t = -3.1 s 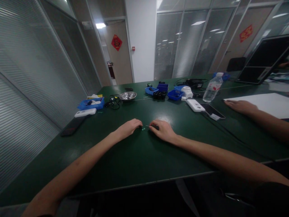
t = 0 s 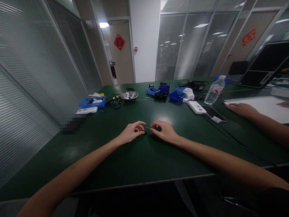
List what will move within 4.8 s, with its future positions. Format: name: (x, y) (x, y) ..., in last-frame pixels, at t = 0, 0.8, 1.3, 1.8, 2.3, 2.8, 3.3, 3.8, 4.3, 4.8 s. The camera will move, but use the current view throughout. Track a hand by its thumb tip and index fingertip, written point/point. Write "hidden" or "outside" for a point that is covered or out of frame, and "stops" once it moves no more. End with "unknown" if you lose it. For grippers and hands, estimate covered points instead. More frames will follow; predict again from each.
small black-handled screwdriver: (154, 128) (154, 132) (152, 134) (156, 126) (156, 125) (159, 121) stops
small black plastic holder: (142, 132) (141, 132) (141, 133) (142, 133) (143, 129) (130, 127) (118, 125) (114, 123) (110, 121) (98, 121)
tiny green circuit board: hidden (144, 132) (146, 131) (148, 130) (148, 130) (136, 127) (125, 125) (116, 123) hidden hidden
left hand: (144, 134)/(147, 125) (142, 133)/(143, 132) (144, 134)/(145, 133) (144, 135)/(146, 134) (144, 130)/(147, 131) (147, 132)/(155, 135) (117, 127)/(122, 126) (110, 124)/(117, 121) (110, 124)/(113, 123) (100, 122)/(101, 121)
right hand: (151, 129)/(150, 129) (152, 134)/(151, 133) (149, 135)/(147, 133) (153, 127)/(152, 127) (153, 125)/(152, 126) (155, 120)/(155, 122) stops

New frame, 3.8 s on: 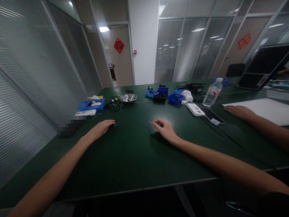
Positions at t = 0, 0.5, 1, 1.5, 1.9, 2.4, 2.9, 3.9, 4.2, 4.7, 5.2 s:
small black-handled screwdriver: (157, 124) (157, 124) (157, 124) (157, 125) (156, 124) (156, 125) (152, 131) (150, 134) (150, 135) (154, 128) (154, 128)
small black plastic holder: (112, 126) (109, 124) (97, 124) (97, 124) (97, 124) (96, 124) (126, 128) (139, 134) (140, 136) (140, 135) (136, 131)
left hand: (108, 126)/(116, 124) (108, 127)/(111, 126) (99, 125)/(100, 124) (98, 125)/(100, 123) (98, 125)/(100, 124) (98, 125)/(98, 123) (128, 130)/(130, 126) (141, 136)/(143, 134) (142, 137)/(144, 135) (142, 138)/(145, 132) (136, 133)/(140, 133)
right hand: (153, 123)/(153, 125) (153, 123)/(153, 125) (153, 124)/(153, 126) (153, 124)/(153, 126) (153, 124)/(153, 126) (153, 124)/(153, 126) (149, 132)/(148, 131) (148, 137)/(146, 135) (147, 138)/(145, 136) (151, 128)/(151, 128) (151, 128)/(151, 128)

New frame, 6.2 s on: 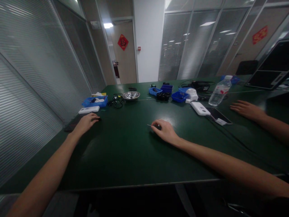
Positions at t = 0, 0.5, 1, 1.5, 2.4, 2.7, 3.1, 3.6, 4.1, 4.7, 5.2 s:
small black-handled screwdriver: (156, 127) (155, 126) (155, 127) (153, 129) (152, 135) (152, 136) (154, 131) (158, 124) stops
small black plastic holder: (98, 119) (98, 119) (98, 119) (128, 125) (139, 134) (139, 135) (141, 135) (139, 131) (146, 127) (101, 118) (97, 118)
tiny green circuit board: hidden hidden hidden hidden (143, 134) (143, 135) (145, 131) (148, 126) hidden hidden hidden
left hand: (99, 120)/(100, 119) (99, 120)/(101, 118) (99, 120)/(100, 119) (130, 127)/(132, 124) (142, 136)/(143, 134) (142, 137)/(143, 135) (144, 139)/(147, 126) (141, 134)/(143, 132) (145, 129)/(150, 129) (101, 119)/(104, 118) (97, 118)/(99, 117)
right hand: (152, 127)/(152, 127) (152, 127)/(152, 127) (152, 127)/(152, 127) (151, 131)/(150, 130) (151, 137)/(149, 136) (150, 137)/(148, 136) (151, 132)/(149, 131) (154, 123)/(153, 125) stops

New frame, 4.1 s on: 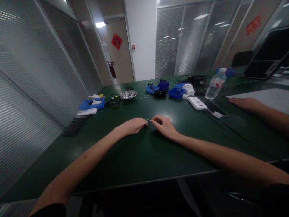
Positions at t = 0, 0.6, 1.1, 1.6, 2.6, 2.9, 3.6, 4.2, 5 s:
small black-handled screwdriver: (155, 121) (155, 121) (155, 122) (155, 122) (154, 122) (154, 122) (153, 126) (152, 131) (149, 132)
small black plastic holder: (144, 125) (99, 120) (95, 120) (95, 121) hidden hidden (140, 132) (138, 131) (137, 131)
left hand: (143, 128)/(148, 127) (99, 121)/(102, 119) (95, 120)/(97, 119) (94, 121)/(97, 120) (97, 121)/(96, 121) (96, 121)/(95, 121) (144, 135)/(144, 133) (140, 133)/(142, 131) (138, 132)/(141, 131)
right hand: (152, 121)/(151, 123) (152, 121)/(151, 122) (151, 121)/(151, 123) (151, 121)/(151, 123) (151, 122)/(150, 123) (151, 122)/(151, 124) (150, 127)/(150, 128) (150, 132)/(149, 131) (149, 135)/(146, 132)

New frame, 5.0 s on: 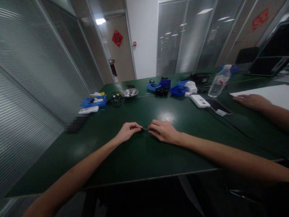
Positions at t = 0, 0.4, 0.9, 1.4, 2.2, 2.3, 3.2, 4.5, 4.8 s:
small black-handled screwdriver: (151, 130) (150, 132) (155, 124) (156, 121) (155, 122) (156, 122) (155, 122) (153, 126) (153, 127)
small black plastic holder: (139, 129) (141, 132) (141, 132) (146, 129) (104, 117) (104, 117) (104, 117) hidden hidden
left hand: (140, 130)/(142, 129) (143, 133)/(145, 132) (143, 135)/(145, 131) (148, 131)/(150, 129) (105, 119)/(108, 116) (105, 119)/(108, 116) (104, 118)/(107, 115) (106, 121)/(109, 117) (107, 122)/(108, 117)
right hand: (151, 133)/(148, 130) (149, 134)/(146, 131) (152, 124)/(152, 124) (153, 122)/(152, 122) (152, 122)/(152, 123) (152, 122)/(152, 122) (152, 122)/(151, 123) (151, 129)/(149, 127) (151, 129)/(149, 127)

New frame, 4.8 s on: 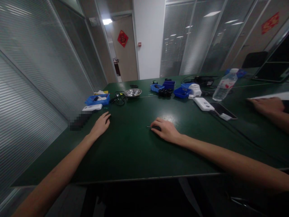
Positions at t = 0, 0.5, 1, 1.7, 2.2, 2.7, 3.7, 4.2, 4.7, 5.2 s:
small black-handled screwdriver: (155, 127) (155, 127) (155, 127) (154, 127) (154, 128) (155, 129) (154, 129) (153, 130) (154, 125) (155, 121)
small black plastic holder: hidden (109, 117) (109, 118) (120, 122) (144, 132) stops
tiny green circuit board: hidden (111, 117) (111, 117) (122, 121) (145, 131) (145, 132) (144, 131) (144, 131) (144, 124) (144, 124)
left hand: (110, 120)/(111, 115) (109, 119)/(111, 113) (109, 119)/(110, 118) (119, 123)/(122, 122) (139, 142)/(145, 130) (137, 144)/(145, 136) stops
right hand: (153, 129)/(151, 127) (153, 129)/(152, 127) (153, 130)/(152, 127) (153, 130)/(151, 126) (158, 130)/(150, 125) (158, 131)/(151, 126) (158, 132)/(151, 127) (155, 134)/(147, 129) (155, 128)/(149, 121) (157, 124)/(152, 120)

